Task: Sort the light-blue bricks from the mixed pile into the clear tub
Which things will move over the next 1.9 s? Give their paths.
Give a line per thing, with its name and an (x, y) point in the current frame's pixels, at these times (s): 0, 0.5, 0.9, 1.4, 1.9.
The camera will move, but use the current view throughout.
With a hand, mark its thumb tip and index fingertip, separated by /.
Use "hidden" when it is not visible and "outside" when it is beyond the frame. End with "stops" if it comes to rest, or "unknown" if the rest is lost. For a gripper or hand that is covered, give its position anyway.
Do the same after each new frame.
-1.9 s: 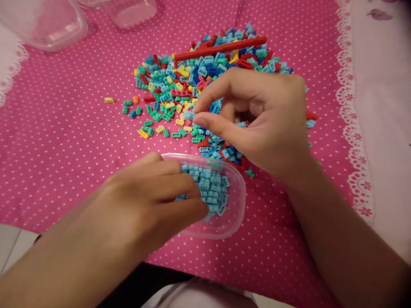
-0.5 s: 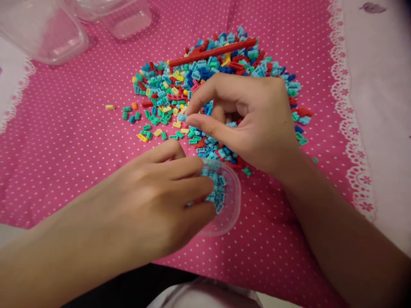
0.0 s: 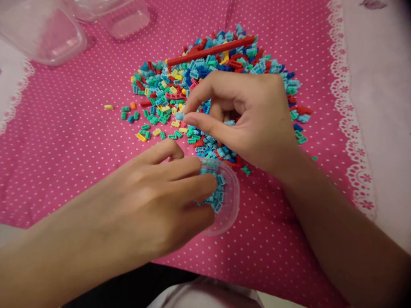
light-blue brick: (180, 116) (180, 118) (180, 117) (179, 118) (168, 147)
left hand: (212, 209)/(202, 217) (202, 203)/(194, 213) (207, 210)/(202, 216) (226, 214)/(214, 218) (164, 158)/(168, 148)
right hand: (179, 116)/(190, 119) (181, 118)/(189, 120) (179, 120)/(187, 119) (181, 119)/(188, 121) (169, 150)/(177, 145)

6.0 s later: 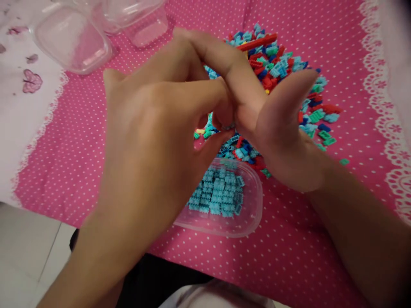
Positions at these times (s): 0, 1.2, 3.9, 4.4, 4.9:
light-blue brick: (231, 127) (198, 141) hidden hidden hidden
left hand: (231, 120)/(223, 126) (196, 144)/(195, 136) (152, 191)/(143, 193) unknown

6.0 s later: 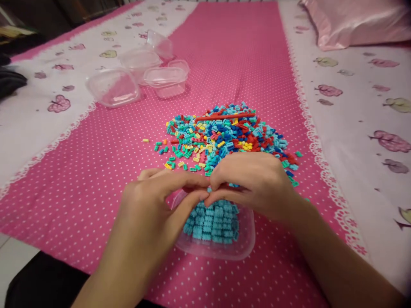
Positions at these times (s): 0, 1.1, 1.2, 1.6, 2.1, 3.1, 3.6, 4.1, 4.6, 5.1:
left hand: (204, 189)/(212, 187) (205, 219)/(200, 235) (204, 221)/(202, 234) (206, 214)/(205, 230) (207, 211)/(202, 227) (180, 195)/(186, 201) (212, 170)/(213, 172) (204, 175)/(208, 179) (211, 212)/(202, 232) (205, 205)/(195, 226)
right hand: (200, 196)/(214, 195) (237, 147)/(239, 151) (238, 145)/(238, 151) (240, 145)/(242, 154) (226, 162)/(224, 168) (218, 171)/(217, 174) (209, 168)/(212, 172) (211, 170)/(210, 166) (212, 171)/(219, 167) (213, 170)/(217, 166)

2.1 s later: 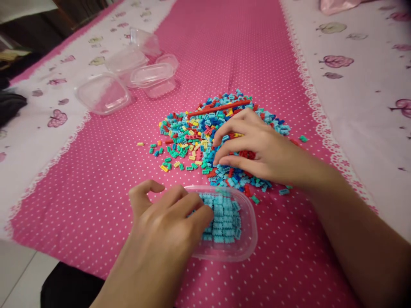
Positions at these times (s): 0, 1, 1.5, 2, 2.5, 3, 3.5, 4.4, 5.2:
left hand: (202, 212)/(200, 229) (169, 200)/(176, 206) (202, 169)/(204, 171) (192, 176)/(198, 180) (206, 213)/(199, 235) (200, 206)/(191, 229) (200, 204)/(194, 225) (201, 198)/(199, 203) (193, 219)/(195, 241)
right hand: (218, 159)/(218, 165) (214, 168)/(214, 171) (199, 168)/(204, 171) (201, 170)/(201, 165) (203, 171)/(210, 165) (203, 169)/(208, 165) (204, 168)/(209, 165) (203, 188)/(204, 178) (205, 206)/(212, 177)

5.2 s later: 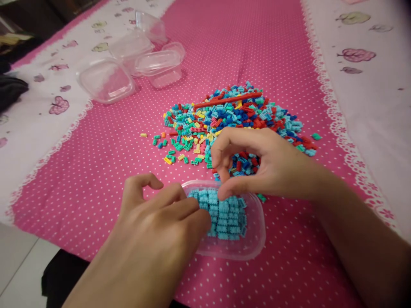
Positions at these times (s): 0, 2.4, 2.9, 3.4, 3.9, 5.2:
light-blue brick: hidden hidden (209, 169) (213, 162) stops
right hand: (214, 199)/(220, 170) (221, 159)/(220, 161) (208, 176)/(215, 170) (211, 171)/(218, 164) (212, 170)/(220, 165) (213, 162)/(223, 162)

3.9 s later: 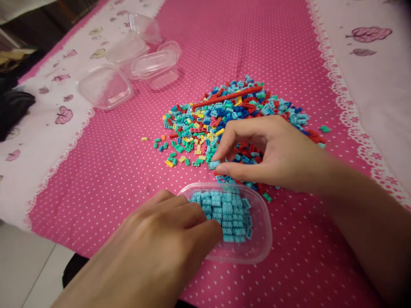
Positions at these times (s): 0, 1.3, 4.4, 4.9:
left hand: (200, 226)/(213, 253) (209, 228)/(223, 248) unknown
right hand: (214, 173)/(221, 167) (214, 165)/(224, 164) (189, 227)/(196, 240) (197, 211)/(201, 234)

